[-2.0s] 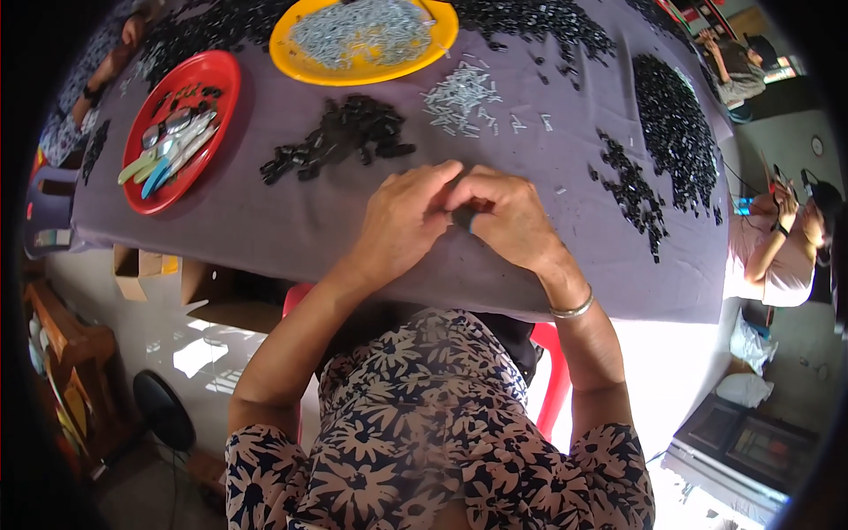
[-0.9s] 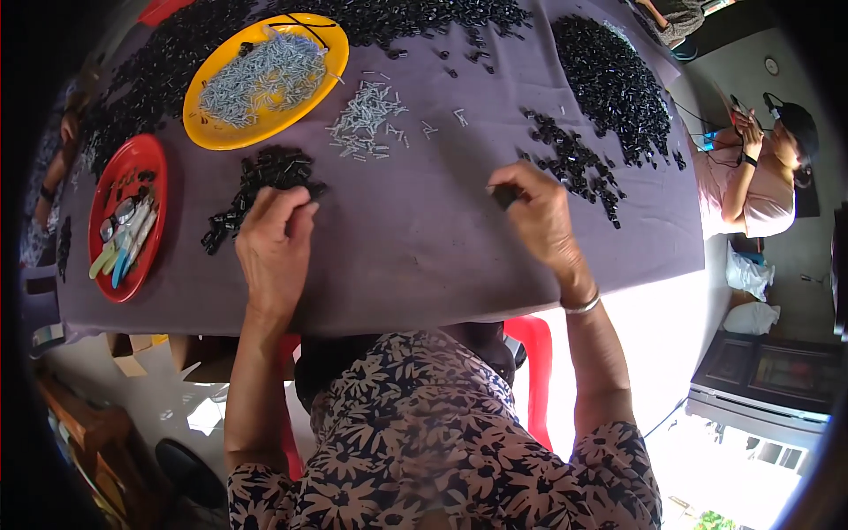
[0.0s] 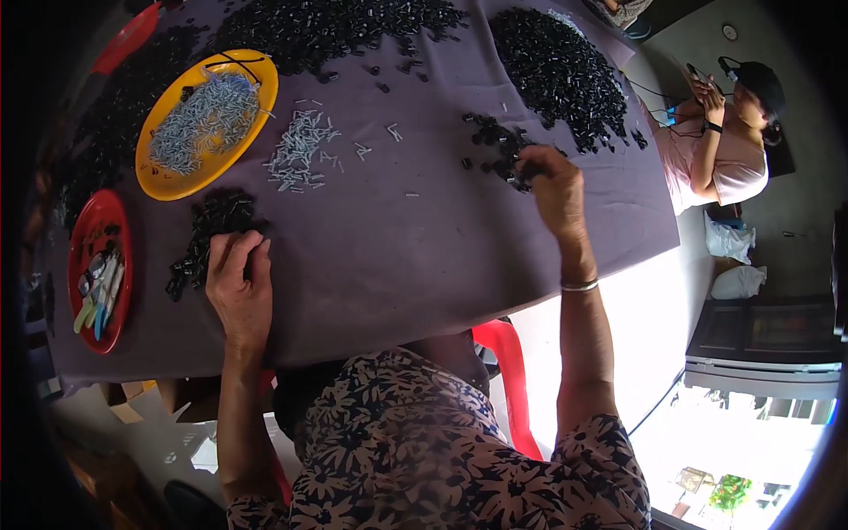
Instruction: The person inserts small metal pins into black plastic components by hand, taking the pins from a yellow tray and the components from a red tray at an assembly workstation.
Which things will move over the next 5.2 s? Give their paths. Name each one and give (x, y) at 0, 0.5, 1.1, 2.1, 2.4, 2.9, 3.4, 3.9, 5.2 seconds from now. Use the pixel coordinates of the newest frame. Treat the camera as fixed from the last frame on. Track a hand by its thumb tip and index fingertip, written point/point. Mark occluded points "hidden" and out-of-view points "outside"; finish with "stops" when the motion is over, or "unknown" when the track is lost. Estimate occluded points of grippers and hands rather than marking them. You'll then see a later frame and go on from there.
small bunch of black plastic components: (399, 73) (399, 73) (399, 73) (399, 73) (380, 62) (425, 99) (419, 144) stops
left hand: (262, 244)/(257, 232) (261, 246)/(257, 234) (260, 245)/(256, 235) (265, 252)/(260, 241) (266, 251)/(262, 239) (269, 246)/(266, 236) (271, 248)/(267, 237) (272, 245)/(267, 238) (346, 266)/(343, 247)
right hand: (536, 176)/(520, 154) (488, 172)/(468, 155) (517, 162)/(495, 141) (486, 126)/(474, 119) (367, 73)/(393, 47) (438, 106)/(427, 91) (483, 108)/(472, 97) (475, 125)/(457, 116) (411, 241)/(380, 229)

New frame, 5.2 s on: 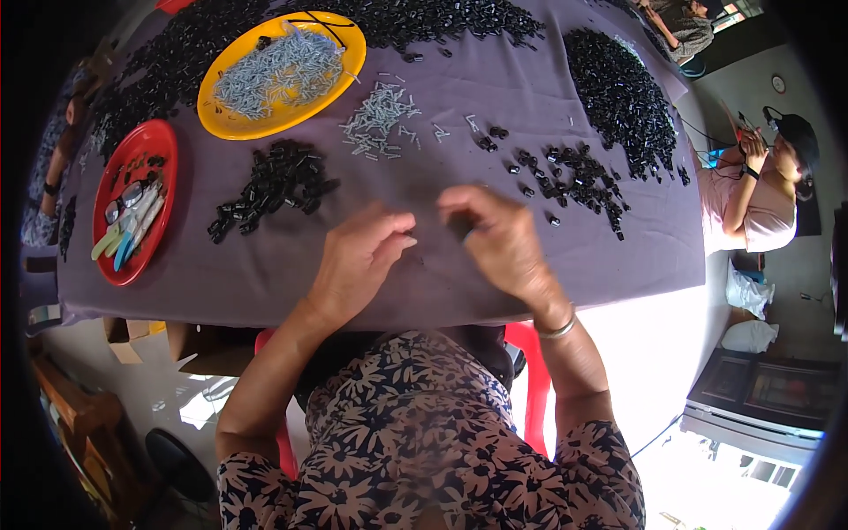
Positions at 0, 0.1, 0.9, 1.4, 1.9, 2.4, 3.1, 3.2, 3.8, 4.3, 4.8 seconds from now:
small black plastic component: hidden hidden (392, 215) (388, 214) (384, 205) (386, 207) (376, 211) (373, 209) hidden hidden hidden
small black plastic component: hidden hidden hidden hidden hidden hidden hidden hidden hidden (401, 200) (381, 212)
left hand: (406, 239)/(409, 220) (394, 238)/(397, 217) (382, 227)/(387, 197) (386, 221)/(375, 176) (382, 214)/(367, 167) (387, 217)/(371, 171) (378, 221)/(365, 173) (370, 216)/(357, 174) (373, 221)/(375, 210) stops
right hand: (473, 228)/(448, 209) (507, 193)/(482, 176) (422, 214)/(400, 206) (409, 210)/(396, 199) (396, 195)/(390, 189) (398, 194)/(391, 190) (405, 215)/(379, 201) (403, 214)/(375, 196) (532, 177)/(512, 158) (434, 207)/(401, 188) (416, 213)/(382, 202)

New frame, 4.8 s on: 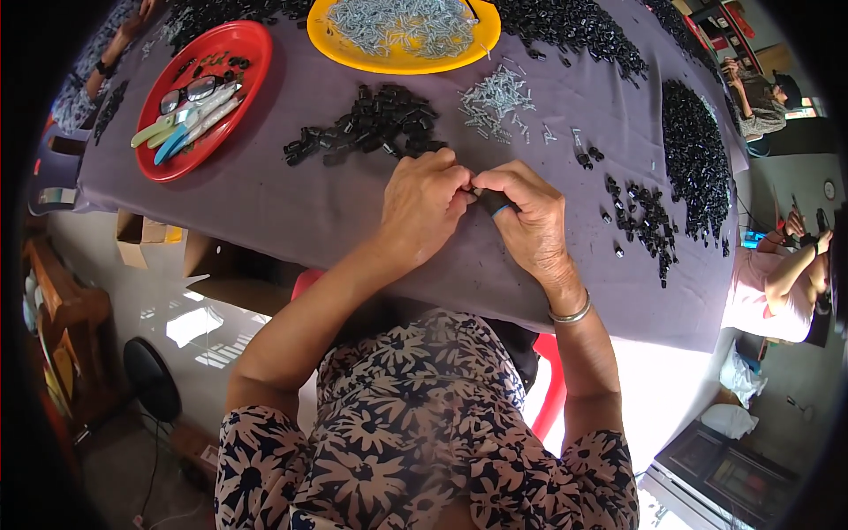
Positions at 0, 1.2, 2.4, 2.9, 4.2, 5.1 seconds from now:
left hand: (460, 194)/(462, 188) (455, 205)/(465, 158) (487, 211)/(492, 190) (471, 197)/(474, 180) (476, 211)/(473, 201) (462, 209)/(471, 196)
right hand: (505, 201)/(480, 180) (468, 198)/(459, 184) (561, 218)/(551, 193) (580, 164)/(568, 136) (521, 197)/(498, 187) (493, 200)/(479, 179)

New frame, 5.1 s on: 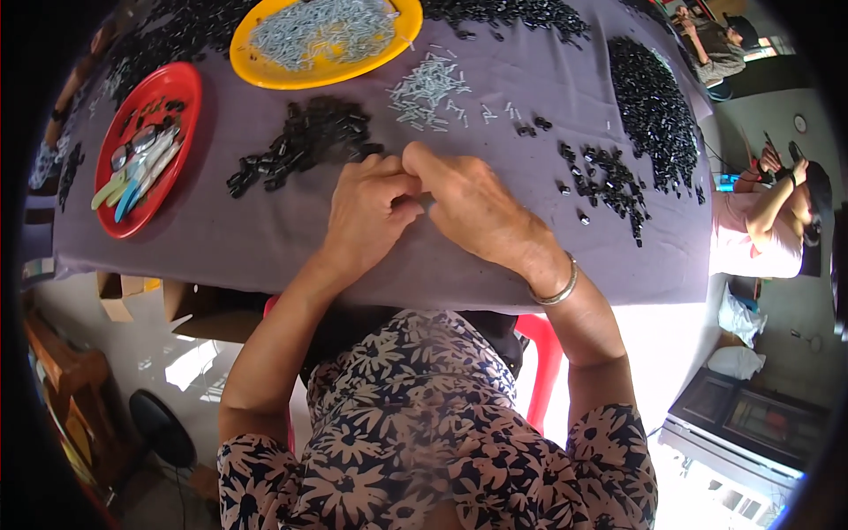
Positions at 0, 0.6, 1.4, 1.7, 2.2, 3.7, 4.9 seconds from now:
small black plastic component: hidden hidden (507, 150) (433, 196) (425, 197) hidden hidden
left hand: (412, 206)/(419, 191) (418, 208)/(418, 199) (425, 208)/(425, 199) (425, 208)/(422, 199) (424, 206)/(421, 201) (421, 219)/(416, 207) (344, 174)/(352, 148)
right hand: (440, 192)/(420, 174) (551, 132)/(529, 113) (513, 154)/(513, 144) (453, 191)/(439, 180) (464, 191)/(427, 186) (423, 218)/(436, 207) (564, 139)/(554, 129)

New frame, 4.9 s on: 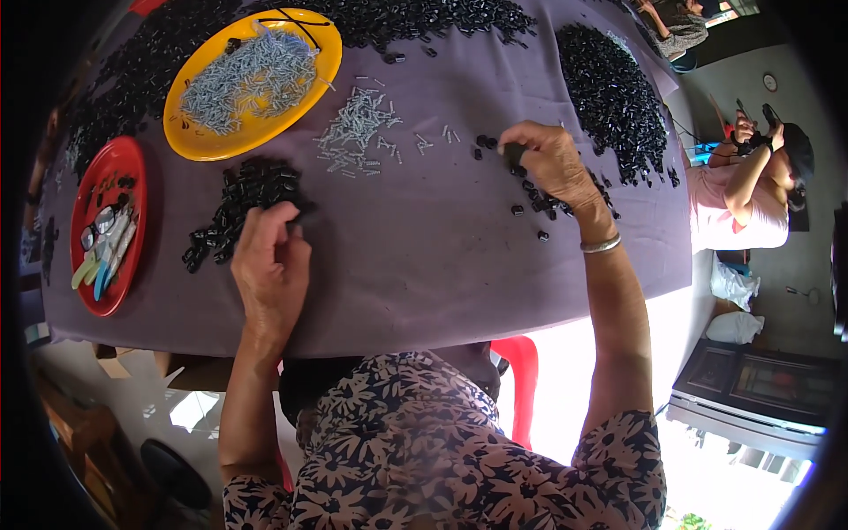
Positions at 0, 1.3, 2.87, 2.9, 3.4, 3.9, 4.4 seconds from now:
left hand: (289, 232)/(289, 209) (371, 262)/(379, 239) (368, 255)/(364, 200) (370, 257)/(364, 203) (376, 253)/(376, 217) (370, 256)/(373, 222) (378, 253)/(378, 221)
right hand: (516, 149)/(504, 141) (586, 125)/(578, 116) (401, 247)/(374, 241) (402, 247)/(374, 242) (518, 123)/(508, 114) (501, 131)/(492, 124) (490, 161)/(475, 144)

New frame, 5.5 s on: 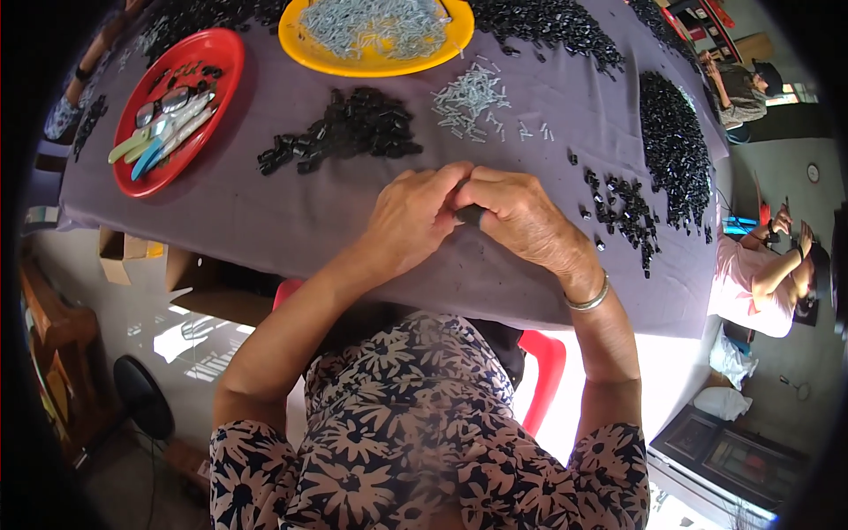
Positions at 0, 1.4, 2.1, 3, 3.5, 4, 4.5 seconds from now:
left hand: (452, 215)/(470, 173) (438, 221)/(473, 171) (437, 233)/(467, 174) (379, 157)/(382, 133) (423, 198)/(427, 176) (431, 208)/(433, 189) (445, 213)/(448, 172)
right hand: (492, 207)/(462, 200) (466, 216)/(454, 218) (448, 227)/(454, 227) (602, 213)/(596, 193) (646, 185)/(636, 166) (597, 182)/(589, 171) (485, 209)/(480, 195)

